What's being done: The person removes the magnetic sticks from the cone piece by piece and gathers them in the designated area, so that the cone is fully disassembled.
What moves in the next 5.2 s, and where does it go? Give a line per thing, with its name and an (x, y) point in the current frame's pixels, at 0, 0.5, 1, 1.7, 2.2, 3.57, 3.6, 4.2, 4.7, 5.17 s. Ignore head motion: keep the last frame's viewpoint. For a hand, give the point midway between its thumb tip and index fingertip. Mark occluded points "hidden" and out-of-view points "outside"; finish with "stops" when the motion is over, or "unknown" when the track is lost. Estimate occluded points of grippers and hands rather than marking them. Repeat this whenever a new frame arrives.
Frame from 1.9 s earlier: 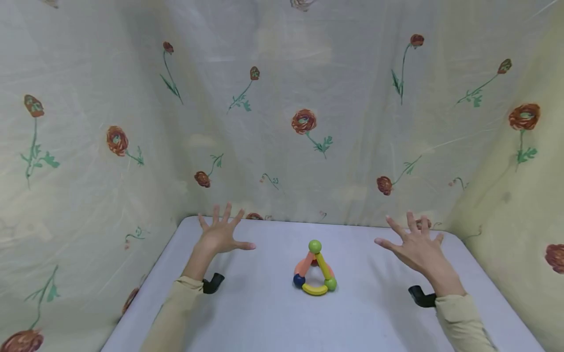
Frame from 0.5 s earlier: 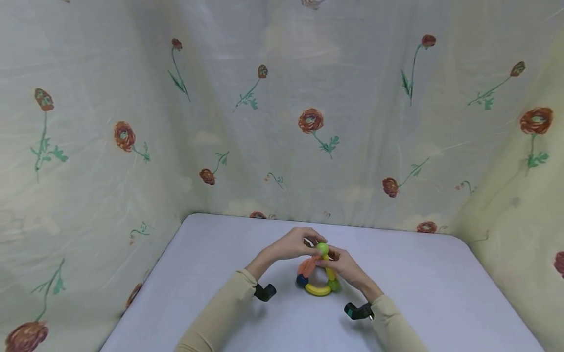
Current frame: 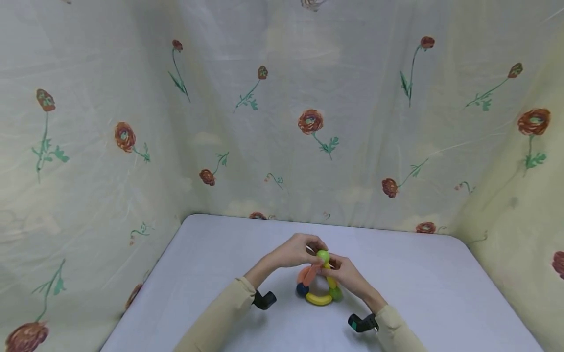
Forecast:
green magnetic ball: (323, 256) (323, 263) (322, 263) (322, 263) (321, 263) (308, 245) (307, 243) (296, 233) (297, 241) (296, 241)
left hand: (329, 252) (328, 258) (328, 259) (329, 259) (328, 258) (315, 239) (314, 237) (301, 228) (303, 236) (302, 235)

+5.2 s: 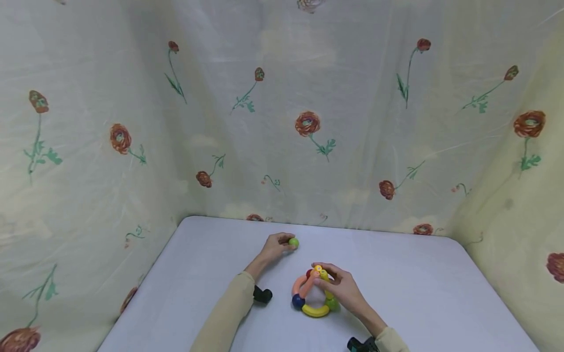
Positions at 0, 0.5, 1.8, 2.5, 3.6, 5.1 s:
straight pink magnetic stick: (308, 285) (307, 285) (306, 283) (280, 288) (281, 298) (281, 298)
straight orange magnetic stick: (316, 270) (317, 269) (317, 270) (317, 271) (317, 271) (315, 295)
straight yellow magnetic stick: (327, 284) (328, 283) (328, 283) (329, 283) (329, 282) (351, 289)
left hand: (300, 237) (291, 238) (315, 271) (285, 278) (308, 265) (322, 284)
right hand: (317, 264) (317, 265) (318, 263) (319, 263) (322, 262) (350, 277)

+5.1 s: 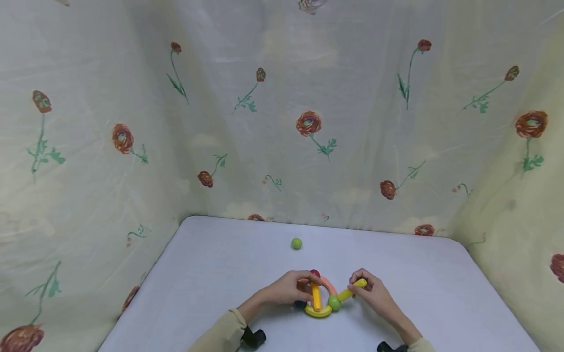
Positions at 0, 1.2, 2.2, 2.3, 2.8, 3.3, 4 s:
straight pink magnetic stick: (282, 297) (282, 297) (281, 296) (281, 296) (276, 275) (277, 262) hidden
straight yellow magnetic stick: (352, 289) (345, 306) hidden hidden hidden hidden hidden
left hand: (323, 284) (306, 277) (288, 289) (288, 289) (283, 269) (285, 256) (304, 265)
right hand: (351, 277) (330, 282) stops

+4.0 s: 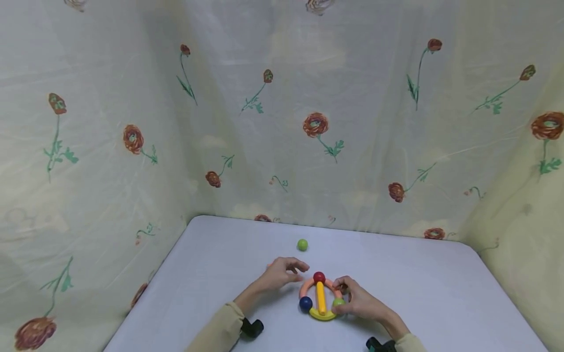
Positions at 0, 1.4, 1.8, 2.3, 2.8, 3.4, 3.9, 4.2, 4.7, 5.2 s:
straight orange magnetic stick: (321, 297) (323, 299) (325, 293) (323, 288) (300, 279) (277, 277) (277, 282) stops
left hand: (310, 267) (327, 286) (329, 283) (328, 282) (305, 273) (281, 272) (281, 275) (284, 271) (308, 278) (316, 289)
right hand: (335, 288) (335, 289) (335, 288) (335, 289) (335, 288) (335, 288) (335, 287) (337, 287) (345, 294) (349, 299)

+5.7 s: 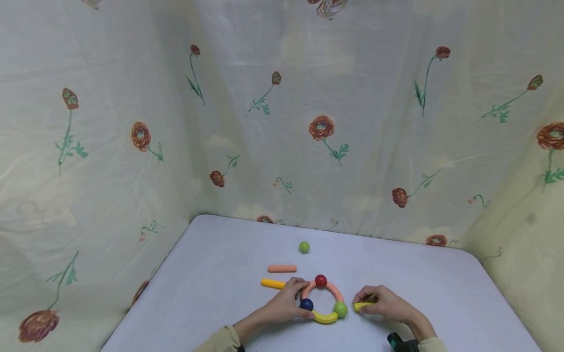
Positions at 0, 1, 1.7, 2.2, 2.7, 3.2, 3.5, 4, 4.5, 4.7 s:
straight yellow magnetic stick: (366, 306) (389, 276) (395, 281) stops
curved yellow magnetic stick: (325, 319) (325, 319) (324, 319) (342, 309) (348, 302) (348, 301) (348, 300) (351, 302) (365, 305) (388, 310)
blue magnetic ball: (307, 305) (307, 305) (307, 306) (324, 313) (343, 317) stops
green magnetic ball: (340, 309) (340, 309) (341, 310) (342, 290) (335, 284) stops
red magnetic ball: (321, 281) (321, 281) (322, 282) (311, 282) (313, 298) stops
curved pink magnetic stick: (308, 288) (308, 288) (309, 288) (310, 301) (325, 318) stops
curved pink magnetic stick: (336, 290) (336, 290) (336, 292) (327, 280) (321, 286) stops
left hand: (318, 291) (317, 290) (321, 278) (321, 283) (329, 301) (327, 291) stops
right hand: (357, 297) (378, 263) (336, 294) (343, 286) (339, 275) (346, 282) (347, 285) (351, 286) (367, 289) (386, 293)

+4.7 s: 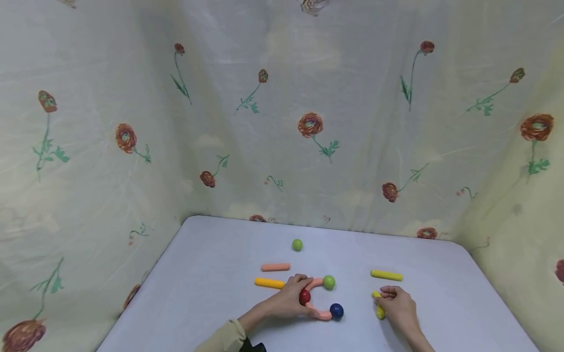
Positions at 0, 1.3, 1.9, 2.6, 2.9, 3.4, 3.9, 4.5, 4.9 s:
blue magnetic ball: (337, 311) (336, 310) (340, 291) (338, 255) stops
green magnetic ball: (329, 283) (329, 283) (329, 283) (329, 283) (329, 283) (328, 280) (316, 278) (305, 281) (299, 284)
red magnetic ball: (304, 296) (304, 296) (304, 296) (304, 296) (304, 296) (304, 296) (314, 307) (327, 309) (327, 310)
curved pink magnetic stick: (318, 314) (318, 314) (318, 314) (318, 314) (318, 314) (316, 312) (333, 311) (341, 299) (340, 300)
curved pink magnetic stick: (315, 283) (315, 283) (315, 283) (315, 283) (315, 283) (316, 282) (307, 295) (315, 309) hidden
left hand: (321, 287) (321, 287) (321, 287) (320, 287) (320, 287) (319, 276) (314, 282) (324, 288) (331, 300)
right hand: (378, 287) (338, 299) (342, 281) (342, 249) (342, 250) (324, 287) (335, 304) (342, 274) (343, 283)

